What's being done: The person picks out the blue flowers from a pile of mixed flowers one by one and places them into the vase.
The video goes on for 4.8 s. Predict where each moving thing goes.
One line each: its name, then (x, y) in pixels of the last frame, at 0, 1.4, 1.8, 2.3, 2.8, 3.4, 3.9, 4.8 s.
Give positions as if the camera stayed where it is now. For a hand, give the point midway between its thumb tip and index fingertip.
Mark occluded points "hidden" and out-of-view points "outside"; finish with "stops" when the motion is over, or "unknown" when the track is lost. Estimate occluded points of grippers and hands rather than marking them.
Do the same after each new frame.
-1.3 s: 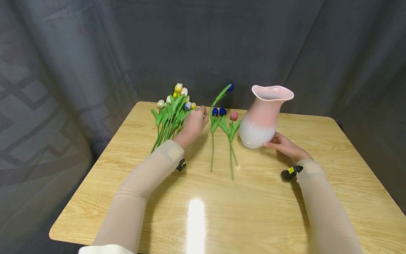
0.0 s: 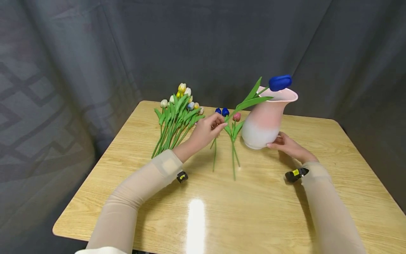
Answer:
dark blue tulip: hidden (251, 111) (251, 111) (281, 88) (349, 62) (297, 89) (287, 96) (264, 93)

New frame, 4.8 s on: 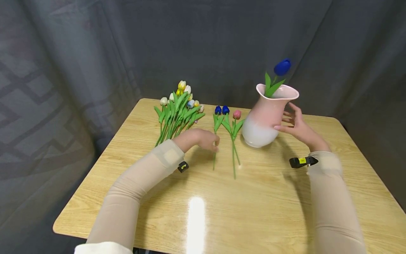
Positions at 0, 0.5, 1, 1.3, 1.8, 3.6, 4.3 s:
dark blue tulip: (216, 130) (216, 130) (216, 130) (216, 130) (217, 129) (234, 118) (236, 121)
left hand: (220, 149) (220, 150) (222, 137) (216, 125) (217, 136) (231, 125) (234, 127)
right hand: (288, 113) (273, 140) (271, 139) (271, 139) (271, 139) (309, 109) (240, 120)

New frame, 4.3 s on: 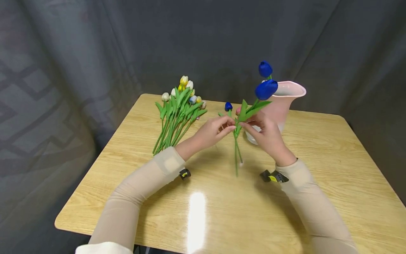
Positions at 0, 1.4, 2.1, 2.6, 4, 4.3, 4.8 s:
dark blue tulip: (240, 120) hidden (296, 87) (289, 89) (276, 90) stops
left hand: (238, 126) (225, 136) (225, 137) (226, 139) (225, 140) (226, 140) (236, 139)

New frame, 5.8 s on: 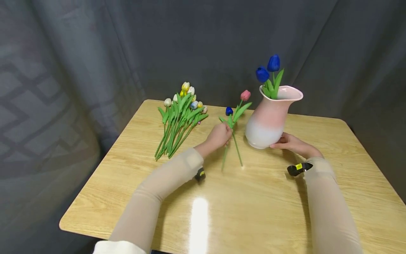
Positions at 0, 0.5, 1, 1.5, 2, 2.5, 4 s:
pink tulip: (233, 122) (201, 92) (191, 114) stops
left hand: (233, 131) (200, 101) (187, 117) (188, 124) (190, 121) (211, 113) (227, 134)

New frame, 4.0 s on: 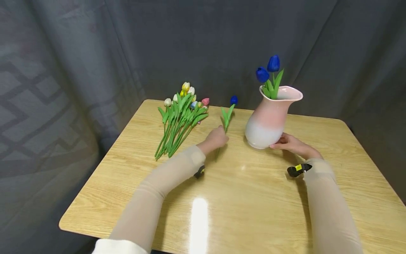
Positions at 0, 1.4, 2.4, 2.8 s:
dark blue tulip: (226, 128) (238, 112) (242, 113) hidden
left hand: (227, 134) (233, 123) (233, 120) unknown
right hand: (275, 141) (314, 105) (254, 99) unknown

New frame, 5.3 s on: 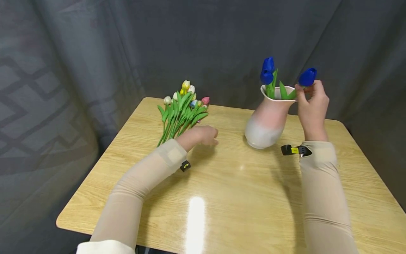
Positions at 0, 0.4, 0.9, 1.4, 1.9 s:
right hand: (305, 82) (299, 89) (300, 100) (282, 131) unknown

